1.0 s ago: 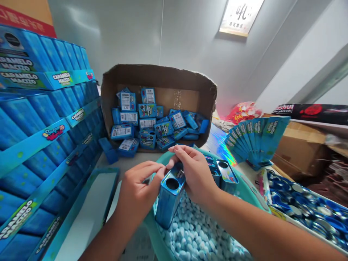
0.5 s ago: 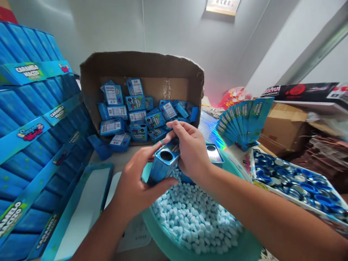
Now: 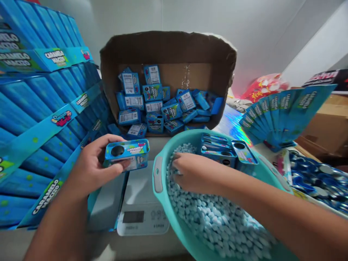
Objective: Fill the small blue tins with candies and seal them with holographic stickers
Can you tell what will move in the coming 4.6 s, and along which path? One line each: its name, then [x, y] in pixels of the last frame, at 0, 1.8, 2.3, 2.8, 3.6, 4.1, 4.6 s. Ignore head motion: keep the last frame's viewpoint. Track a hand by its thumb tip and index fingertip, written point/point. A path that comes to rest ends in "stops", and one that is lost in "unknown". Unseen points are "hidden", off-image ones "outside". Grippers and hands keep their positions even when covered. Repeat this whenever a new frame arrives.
small blue candy tin: [128, 154] [136, 172] stops
left hand: [128, 161]/[124, 146] [110, 137]/[124, 142] [105, 139]/[126, 141] [106, 138]/[128, 142] [109, 136]/[123, 139] [121, 138]/[132, 145] [132, 147]/[140, 159]
right hand: [171, 174]/[175, 176] [171, 168]/[169, 170] [153, 155]/[150, 157] [124, 174]/[121, 169] [146, 161]/[141, 157] [182, 205]/[181, 190] [184, 182]/[184, 187]

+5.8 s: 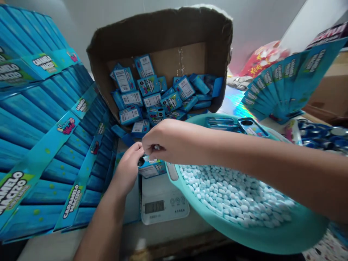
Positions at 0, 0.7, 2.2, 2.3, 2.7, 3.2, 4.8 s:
small blue candy tin: [152, 167] [152, 167] [152, 167] [152, 167] [158, 161] [148, 155] [137, 147]
left hand: [147, 146]/[150, 154] [143, 146]/[148, 148] [118, 144]/[128, 148] [134, 150]/[138, 150] [169, 170]/[165, 143] [155, 158]/[144, 150] [138, 150]/[126, 140]
right hand: [153, 155]/[157, 158] [140, 165]/[138, 159] [199, 171]/[195, 175] unknown

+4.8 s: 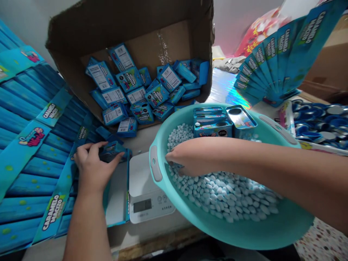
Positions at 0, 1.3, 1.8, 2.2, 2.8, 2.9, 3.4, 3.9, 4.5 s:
left hand: [122, 152]/[109, 143] [144, 154]/[143, 162] [145, 145]/[143, 151] unknown

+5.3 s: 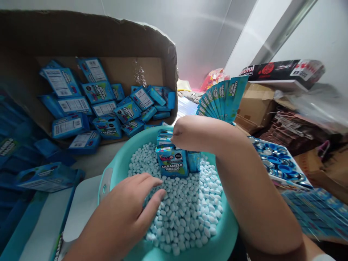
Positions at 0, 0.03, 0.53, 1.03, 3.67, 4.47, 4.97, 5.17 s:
small blue candy tin: [173, 162] [173, 162] [172, 163] [167, 163] [126, 165] [139, 173] stops
left hand: [163, 191]/[164, 189] [163, 191]/[164, 188] [162, 193]/[164, 186] [157, 185]/[156, 171] [138, 173]/[118, 158] [142, 178]/[135, 162] [143, 178]/[132, 162] [142, 179]/[131, 163]
right hand: [178, 139]/[182, 144] [177, 139]/[182, 144] [170, 143]/[181, 148] [164, 160]/[170, 153] [145, 218]/[153, 208] [117, 117]/[128, 133] [126, 117]/[137, 133] [125, 122]/[139, 135]

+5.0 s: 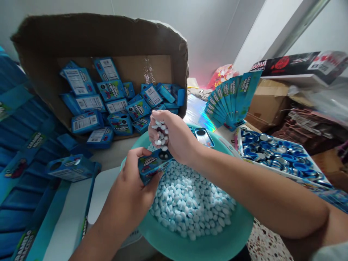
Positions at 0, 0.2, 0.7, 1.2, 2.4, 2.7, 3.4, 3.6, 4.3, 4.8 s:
small blue candy tin: [154, 164] [154, 163] [155, 161] [154, 162] [148, 162] [148, 163] [91, 162] [85, 168] [98, 180] [98, 180]
handful of pale blue candies: [161, 135] [158, 133] [155, 137] [153, 128] hidden hidden hidden hidden hidden hidden
left hand: [159, 170]/[148, 155] [158, 170]/[148, 155] [157, 168]/[150, 158] [158, 168]/[151, 158] [154, 164]/[138, 160] [154, 164]/[138, 161] [102, 169]/[72, 167] [86, 172]/[37, 182] [68, 159]/[66, 168] [48, 152]/[32, 151]
right hand: [148, 110]/[157, 125] [148, 114]/[158, 127] [150, 112]/[162, 129] [143, 114]/[156, 129] [134, 131]/[149, 138] [144, 141]/[147, 144] [140, 155]/[136, 155] [147, 191]/[145, 177] [153, 182]/[152, 185] [150, 174]/[149, 182]

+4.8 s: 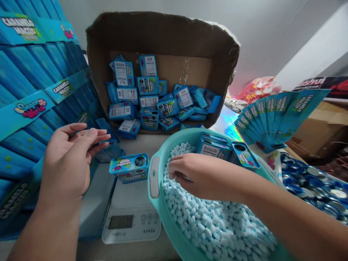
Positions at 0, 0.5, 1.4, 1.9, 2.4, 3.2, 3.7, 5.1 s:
small blue candy tin: [130, 167] [130, 167] [130, 155] [147, 148] [144, 142] [144, 152] [132, 160] [132, 162]
left hand: [98, 131]/[85, 127] [104, 131]/[92, 126] [139, 156]/[128, 128] [141, 170]/[169, 169] [137, 169]/[164, 169] [141, 162]/[152, 144] [135, 167]/[138, 157] unknown
right hand: [180, 176]/[177, 183] [186, 199]/[180, 185] [177, 175]/[179, 177] [177, 176]/[173, 169] [167, 146]/[163, 160] [166, 149]/[168, 166] [174, 187]/[177, 180] [178, 187]/[177, 177]

